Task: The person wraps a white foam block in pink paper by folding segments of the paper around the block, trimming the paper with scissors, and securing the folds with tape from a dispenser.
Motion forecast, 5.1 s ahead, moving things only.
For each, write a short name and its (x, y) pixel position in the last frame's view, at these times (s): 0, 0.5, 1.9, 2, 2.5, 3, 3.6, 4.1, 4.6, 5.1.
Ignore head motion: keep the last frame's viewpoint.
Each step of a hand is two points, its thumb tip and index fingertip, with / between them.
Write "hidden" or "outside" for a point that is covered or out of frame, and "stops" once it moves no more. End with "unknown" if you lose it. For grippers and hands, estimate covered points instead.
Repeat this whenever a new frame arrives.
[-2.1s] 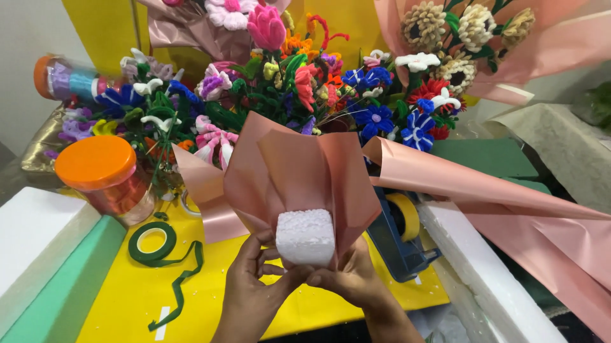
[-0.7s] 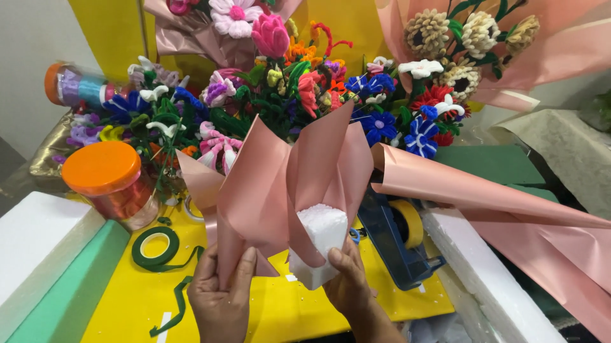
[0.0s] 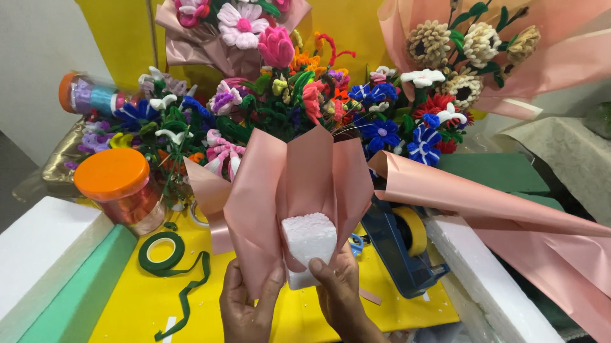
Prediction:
left hand: (277, 270)/(263, 263) (275, 262)/(261, 256) (287, 272)/(279, 263) (286, 274)/(276, 267) (284, 281)/(276, 272) (263, 263)/(256, 236) (221, 216)/(231, 207) (249, 256)/(232, 222) (259, 251)/(234, 234) (242, 265)/(251, 240)
right hand: (313, 253)/(321, 219) (302, 254)/(318, 217) (314, 255)/(309, 228) (313, 256)/(306, 230) (318, 255)/(311, 229) (311, 257)/(320, 223) (307, 255)/(311, 226) (313, 252)/(316, 223) (315, 256)/(318, 224) (318, 255)/(321, 224)

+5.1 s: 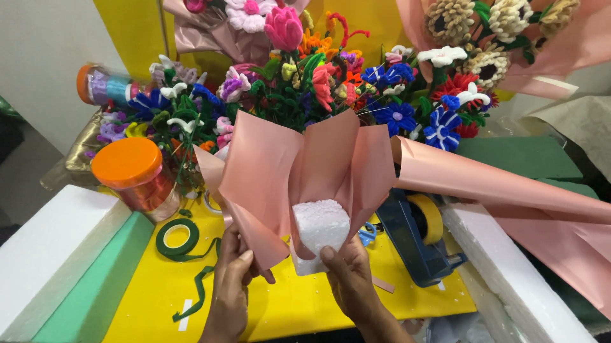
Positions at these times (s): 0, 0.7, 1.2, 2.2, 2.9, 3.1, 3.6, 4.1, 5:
white foam block in pink wrapping paper: (310, 196) (308, 199) (319, 195) (310, 201) (312, 203) (317, 202) (311, 207) (314, 204) (321, 203)
left hand: (249, 253)/(258, 228) (276, 243)/(266, 232) (293, 269)/(273, 231) (279, 250)/(266, 241) (280, 255)/(271, 251) (286, 260)/(276, 251) (285, 257)/(276, 247) (287, 263)/(279, 267) (292, 257)/(282, 246)
right hand: (324, 243)/(329, 212) (325, 246)/(323, 216) (334, 244)/(332, 214) (326, 250)/(325, 223) (325, 250)/(328, 217) (331, 250)/(331, 215) (324, 253)/(326, 220) (340, 252)/(330, 219) (338, 252)/(338, 216)

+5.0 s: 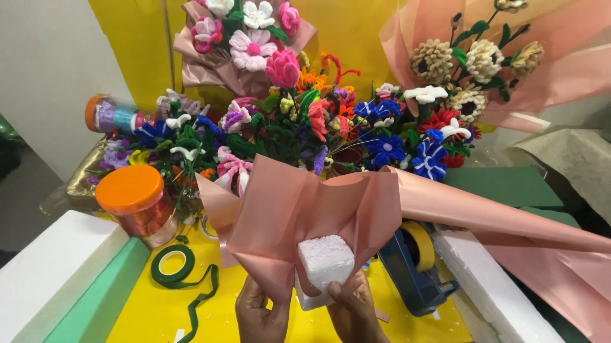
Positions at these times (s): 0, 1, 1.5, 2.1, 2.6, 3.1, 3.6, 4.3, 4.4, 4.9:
white foam block in pink wrapping paper: (318, 231) (316, 229) (325, 229) (336, 229) (333, 229) (317, 234) (323, 230) (316, 232) (315, 233) (310, 235)
left hand: (288, 284)/(279, 273) (297, 278)/(287, 252) (298, 283)/(286, 270) (303, 293)/(297, 279) (299, 288)/(296, 284) (274, 275)/(289, 293) (297, 290)/(295, 287) (299, 282)/(291, 255) (297, 282)/(296, 257) (291, 286)/(308, 284)
right hand: (334, 280)/(334, 243) (333, 276)/(337, 238) (337, 277)/(341, 239) (335, 274)/(342, 237) (333, 272)/(344, 236) (323, 277)/(334, 244) (332, 274)/(339, 237) (330, 277)/(329, 241) (329, 278)/(325, 244) (323, 282)/(321, 250)

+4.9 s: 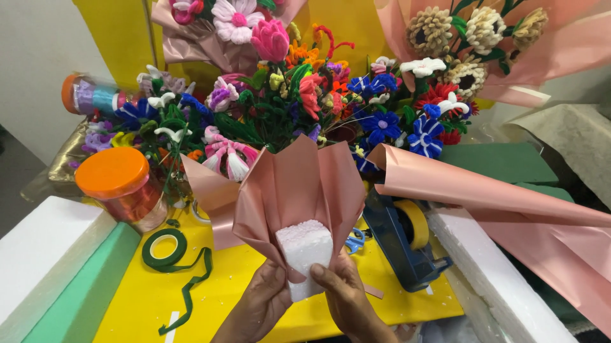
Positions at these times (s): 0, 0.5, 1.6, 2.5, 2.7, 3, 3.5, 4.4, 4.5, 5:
white foam block in pink wrapping paper: (302, 216) (297, 222) (296, 197) (291, 170) (295, 180) (295, 178) (280, 166) (285, 168) stops
left hand: (282, 268)/(300, 265) (267, 265)/(296, 244) (263, 232)/(293, 221) (262, 203)/(288, 202) (261, 202)/(286, 202) (262, 202)/(286, 202) (258, 197)/(284, 189) (266, 199)/(290, 195) (266, 199)/(290, 194) (270, 200)/(291, 190)
right hand: (315, 264)/(313, 231) (300, 277)/(298, 246) (275, 138)/(276, 148) (270, 115)/(259, 107) (269, 79)/(263, 83) (319, 124)/(322, 116) (314, 156)/(323, 141) (317, 166)/(331, 139) (337, 176)/(346, 150) (447, 247)/(444, 242)

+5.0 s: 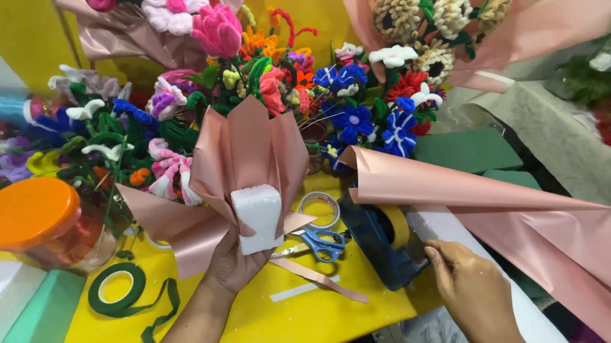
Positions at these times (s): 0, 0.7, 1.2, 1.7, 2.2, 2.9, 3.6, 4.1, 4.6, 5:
white foam block in pink wrapping paper: (253, 181) (257, 181) (257, 181) (253, 178) (262, 180) (279, 186) stops
left hand: (236, 221)/(260, 203) (238, 222)/(261, 204) (237, 223)/(260, 205) (236, 222)/(258, 201) (240, 221)/(264, 206) (260, 227)/(269, 206) (254, 236)/(265, 214) (259, 238)/(269, 209) (261, 234)/(270, 214) (258, 235)/(271, 218)
right hand: (430, 254)/(426, 247) (420, 251)/(417, 255) (421, 240)/(418, 253) (432, 260)/(428, 276) (429, 275)/(432, 285) (261, 249)/(269, 203) (265, 232)/(281, 184) (270, 236)/(288, 181) (270, 241)/(289, 187) (266, 244)/(290, 192)

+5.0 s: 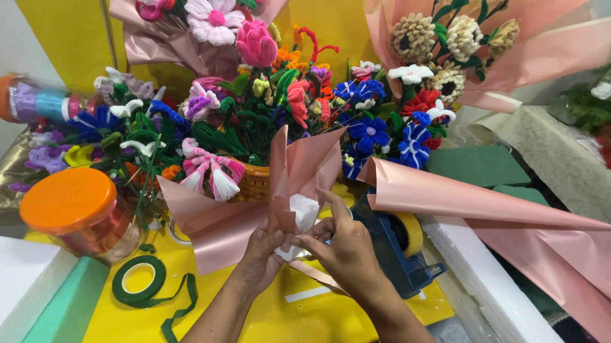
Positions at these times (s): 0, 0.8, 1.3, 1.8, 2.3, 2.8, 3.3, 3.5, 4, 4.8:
white foam block in pink wrapping paper: (301, 191) (272, 200) (286, 202) (294, 198) (298, 200) (305, 203) (298, 197) (307, 203) (303, 201) (289, 197)
left hand: (281, 234)/(292, 219) (238, 233)/(283, 216) (261, 239)/(291, 222) (265, 232)/(295, 214) (271, 231)/(297, 216) (275, 233)/(302, 221) (270, 227)/(295, 211) (273, 234)/(301, 220) (267, 235)/(296, 221) (263, 228)/(287, 210)
right hand: (291, 241)/(315, 194) (315, 248)/(320, 196) (298, 252)/(313, 206) (315, 249)/(313, 221) (337, 124)/(320, 105) (271, 153)/(274, 145) (322, 96)/(307, 93) (302, 133)/(288, 136) (300, 102)/(287, 122) (432, 256)/(437, 275)

